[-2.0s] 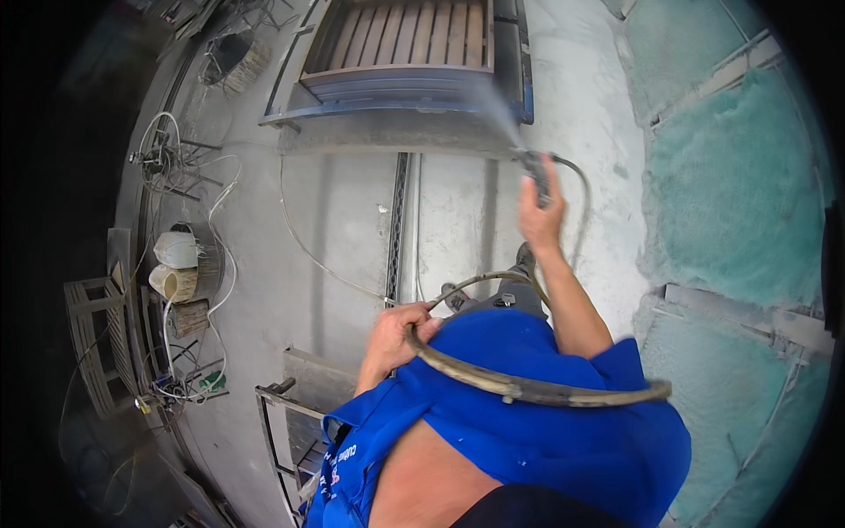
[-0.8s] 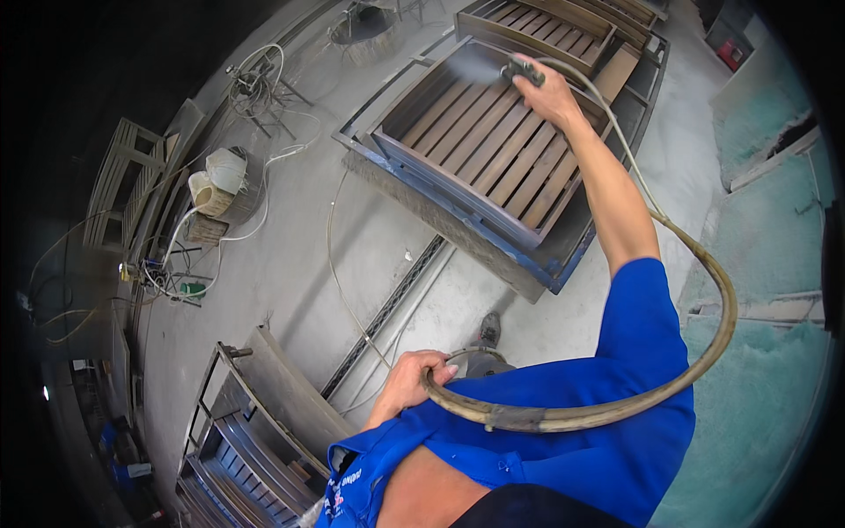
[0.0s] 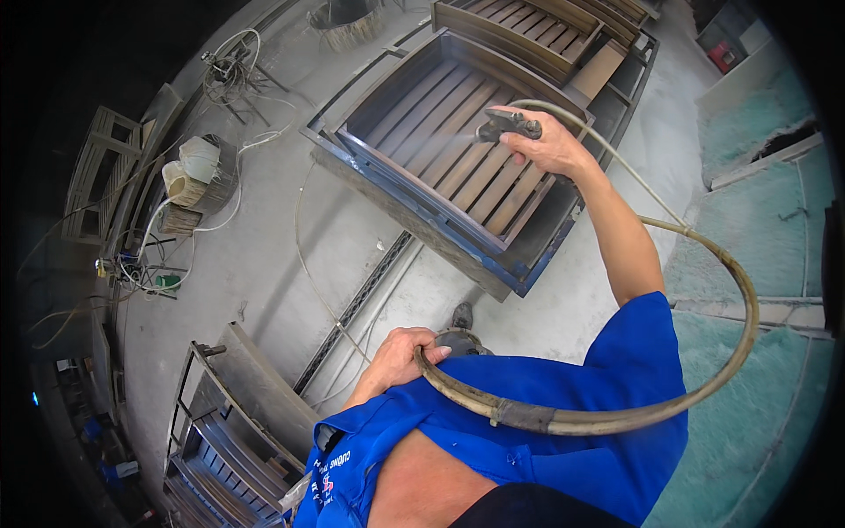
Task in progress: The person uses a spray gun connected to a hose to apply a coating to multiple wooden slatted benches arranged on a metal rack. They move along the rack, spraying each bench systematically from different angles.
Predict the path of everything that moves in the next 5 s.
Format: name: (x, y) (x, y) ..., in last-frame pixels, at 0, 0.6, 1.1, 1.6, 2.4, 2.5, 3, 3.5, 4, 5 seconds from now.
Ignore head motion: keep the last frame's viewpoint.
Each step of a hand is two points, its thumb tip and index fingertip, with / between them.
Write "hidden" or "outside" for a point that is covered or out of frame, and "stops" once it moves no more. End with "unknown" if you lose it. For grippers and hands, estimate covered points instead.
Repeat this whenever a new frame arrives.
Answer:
spray gun: (508, 125) (574, 119) (587, 141) (587, 166) (581, 181) (580, 183) (575, 92) (479, 21) (576, 76) (641, 123)
yellowish taped hose: (524, 417) (536, 438) (524, 443) (473, 437) (339, 409) (350, 409) (399, 363) (451, 305) (446, 354) (602, 394)
left hand: (447, 352)/(424, 354) (463, 343)/(438, 348) (469, 340)/(445, 343) (435, 329)/(417, 332) (326, 338)/(318, 342) (329, 336)/(322, 340) (370, 318)/(359, 328) (412, 285)/(402, 298) (422, 278)/(411, 286) (528, 323)/(505, 319)
right hand: (509, 135)/(497, 111) (565, 127)/(561, 100) (582, 151)/(572, 119) (579, 179)/(576, 148) (567, 178)/(597, 170) (562, 184)/(589, 173) (564, 91)/(582, 82) (471, 21)/(483, 11) (568, 78)/(576, 68) (631, 123)/(637, 107)

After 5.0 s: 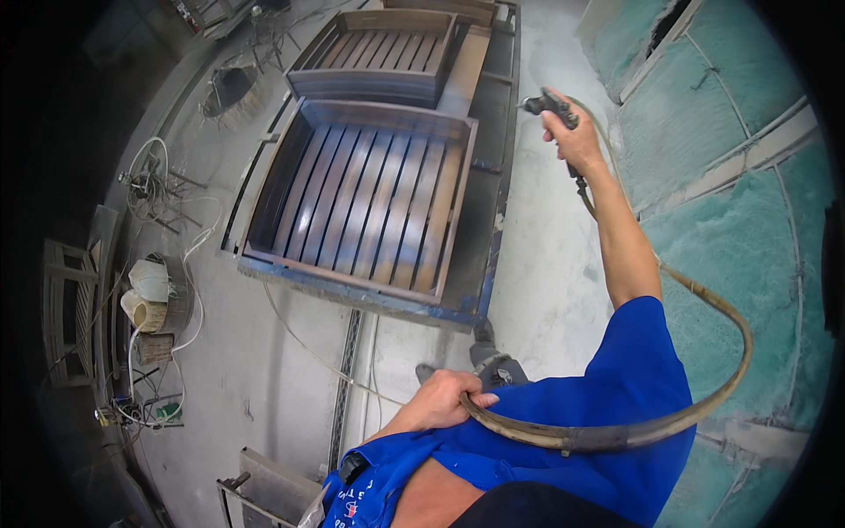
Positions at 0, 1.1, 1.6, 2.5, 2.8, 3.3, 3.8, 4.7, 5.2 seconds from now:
spray gun: (554, 110) (529, 52) (558, 71) (632, 151) (639, 137) (642, 298) (656, 365) (600, 389) (325, 508)
yellowish taped hose: (591, 438) (635, 264) (577, 278) (562, 402) (653, 460) (652, 480) outside (240, 471) (109, 337)
left hand: (491, 395)/(467, 396) (590, 260)/(571, 275) (561, 297)/(551, 295) (532, 420)/(515, 416) (557, 441)/(527, 448) (554, 451)/(525, 452) (439, 489)/(413, 485) (225, 382)/(210, 374) (140, 278)/(137, 268)
right hand: (542, 115)/(543, 92) (527, 54)/(521, 40) (558, 78)/(551, 62) (628, 144)/(625, 131) (630, 138)/(628, 120) (637, 312)/(631, 283) (655, 369)/(670, 344) (606, 379)/(616, 369) (316, 499)/(345, 519)

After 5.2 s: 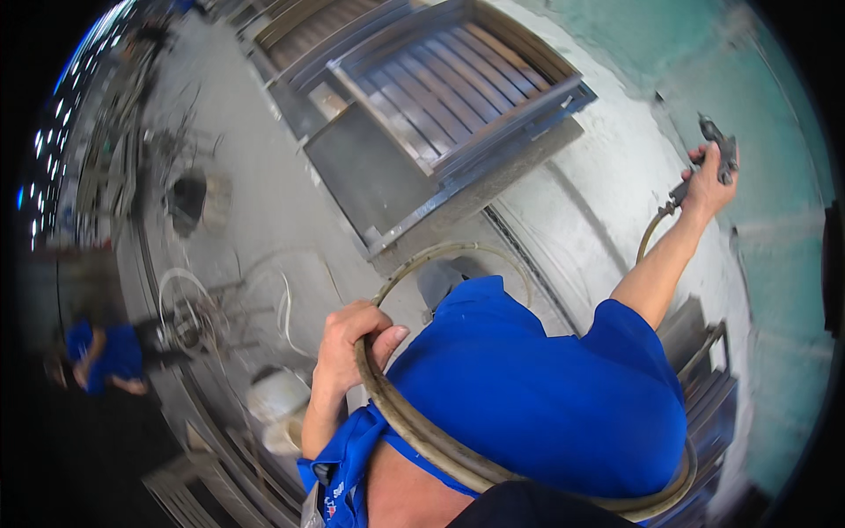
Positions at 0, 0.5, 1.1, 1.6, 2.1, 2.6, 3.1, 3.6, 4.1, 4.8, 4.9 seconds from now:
spray gun: (714, 152) (558, 90) (504, 95) (407, 42) (322, 21) (302, 9) (271, 20) (321, 1) outside (236, 32) (236, 31)
yellowish taped hose: (456, 462) (244, 352) (162, 295) (175, 261) (169, 246) (181, 213) (193, 188) (171, 174) (173, 133) (164, 124) (160, 124)
left hand: (407, 328)/(385, 335) (258, 263)/(247, 267) (180, 227)/(175, 231) (189, 194)/(185, 198) (187, 180)/(181, 186) (187, 163)/(182, 168) (191, 159)/(186, 166) (199, 130)/(196, 137) (193, 108)/(190, 110) (194, 98)/(195, 99) (193, 99)/(194, 99)
right hand: (709, 144)/(719, 138) (546, 88)/(571, 74) (490, 84)/(527, 77) (389, 39)/(421, 25) (309, 26)/(329, 7) (294, 14)/outside (265, 26)/(270, 14) (311, 4)/outside outside (237, 30)/(250, 22) (234, 31)/(248, 21)

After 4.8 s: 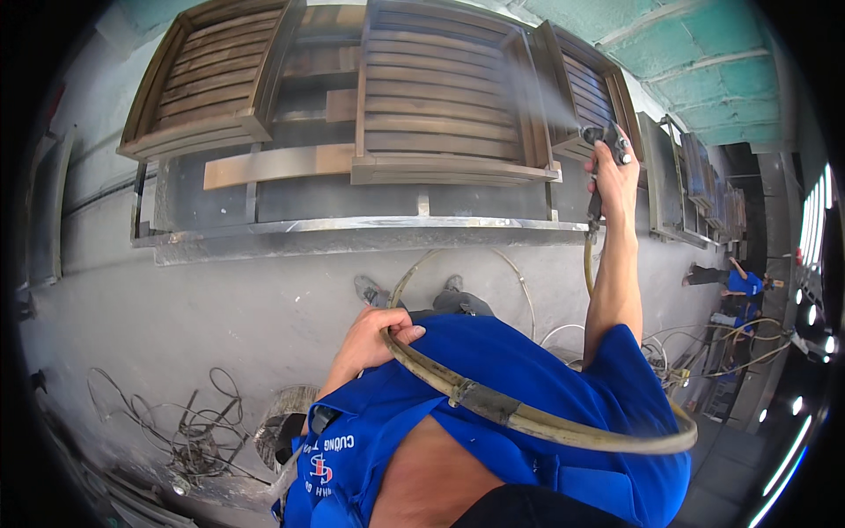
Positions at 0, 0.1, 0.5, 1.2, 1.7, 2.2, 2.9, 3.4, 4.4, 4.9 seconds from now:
spray gun: (607, 143) (589, 138) (634, 158) (692, 197) (554, 320) (609, 439) (602, 416) (302, 246) (184, 111) (188, 28)
yellowish taped hose: (487, 403) (483, 414) (503, 437) (529, 502) (481, 513) (389, 521) (436, 473) outside outside (189, 515)
left hand: (422, 331)/(404, 336) (424, 333)/(404, 336) (435, 340)/(407, 341) (464, 393)/(440, 390) (417, 436)/(395, 432) (324, 432)/(307, 423) (348, 362)/(336, 354) (303, 347)/(303, 341) (216, 340)/(215, 338) (203, 337)/(206, 335)
right hand: (592, 137)/(603, 120) (574, 137)/(585, 117) (622, 156)/(628, 140) (679, 194)/(679, 190) (542, 329)/(557, 291) (614, 448)/(645, 422) (607, 426)/(631, 403) (312, 270)/(261, 205) (187, 108)/(187, 98) (188, 39)/(190, 24)

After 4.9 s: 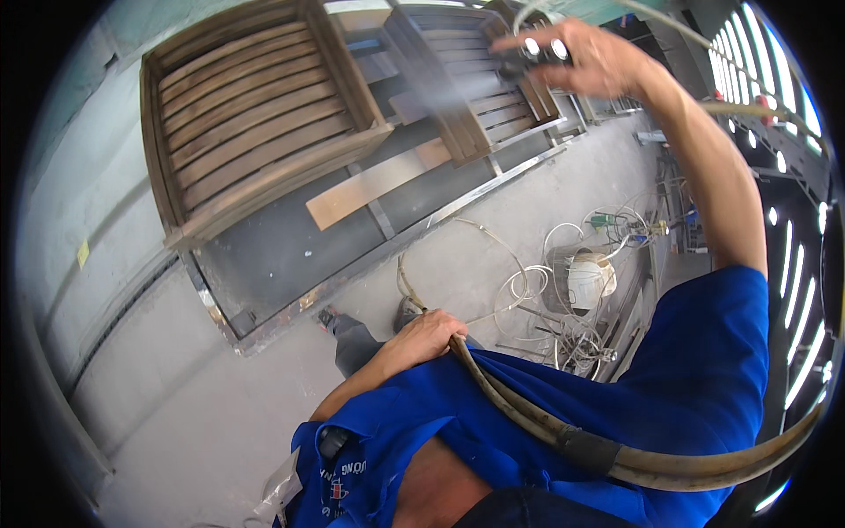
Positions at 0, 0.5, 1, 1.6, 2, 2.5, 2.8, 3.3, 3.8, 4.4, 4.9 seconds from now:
spray gun: (531, 57) (564, 80) (566, 49) (575, 62) (582, 38) (553, 48) outside (532, 78) (526, 24) outside (550, 81)
yellowish taped hose: (588, 449) (601, 375) (626, 369) (616, 397) (591, 416) (589, 344) (515, 314) (581, 325) (596, 287) (594, 272) (632, 233)
left hand: (458, 342)/(460, 338) (460, 324)/(462, 320) (488, 302)/(491, 298) (452, 307)/(459, 306) (437, 320)/(443, 317) (416, 311)/(410, 310) (471, 396)/(448, 417) (528, 418)/(516, 425) (570, 357)/(562, 372) (589, 336)/(579, 349) (573, 346)/(563, 356)
right hand: (533, 68)/(494, 40) (568, 85)/(547, 67) (567, 50)/(549, 38) (569, 66)/(575, 71) (578, 45)/(577, 41) (552, 50)/(549, 30) outside (532, 86)/(521, 63) (525, 31)/(516, 19) outside (554, 87)/(536, 66)

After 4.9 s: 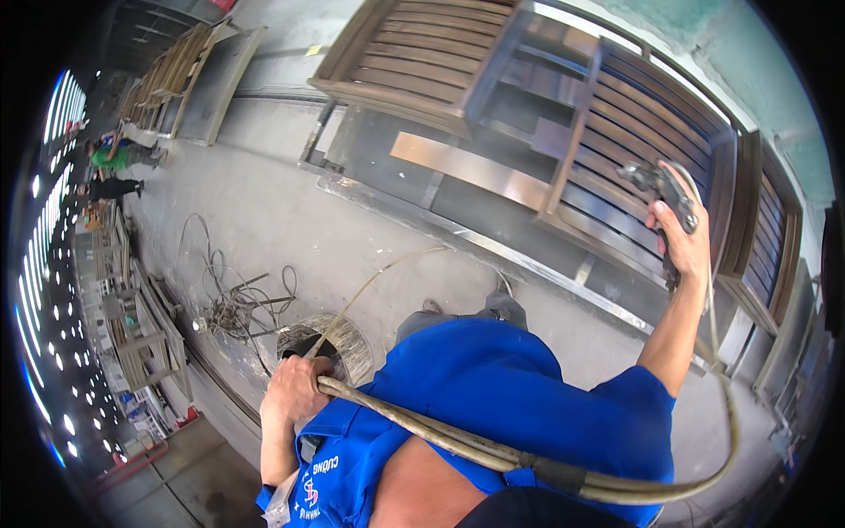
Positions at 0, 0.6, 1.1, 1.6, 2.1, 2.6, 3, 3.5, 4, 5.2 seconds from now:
spray gun: (663, 191) (370, 28) (383, 9) outside outside outside (366, 6) (317, 28) outside outside
yellowish taped hose: (554, 473) (384, 378) (307, 371) (236, 283) (196, 241) (195, 261) (184, 275) (167, 253) (129, 203) (118, 131)
left hand: (336, 385)/(327, 377) (245, 333)/(242, 331) (226, 286)/(223, 286) (208, 207)/(207, 207) (198, 175)/(198, 175) (197, 180)/(196, 180) (200, 188)/(200, 187) (201, 171)/(199, 170) (203, 132)/(202, 132) (226, 100)/(227, 103)
right hand: (656, 197)/(660, 160) (364, 38)/(363, 16) (375, 20)/outside outside outside outside (356, 11)/(373, 10) (312, 34)/(326, 33) (291, 5)/(294, 10) outside

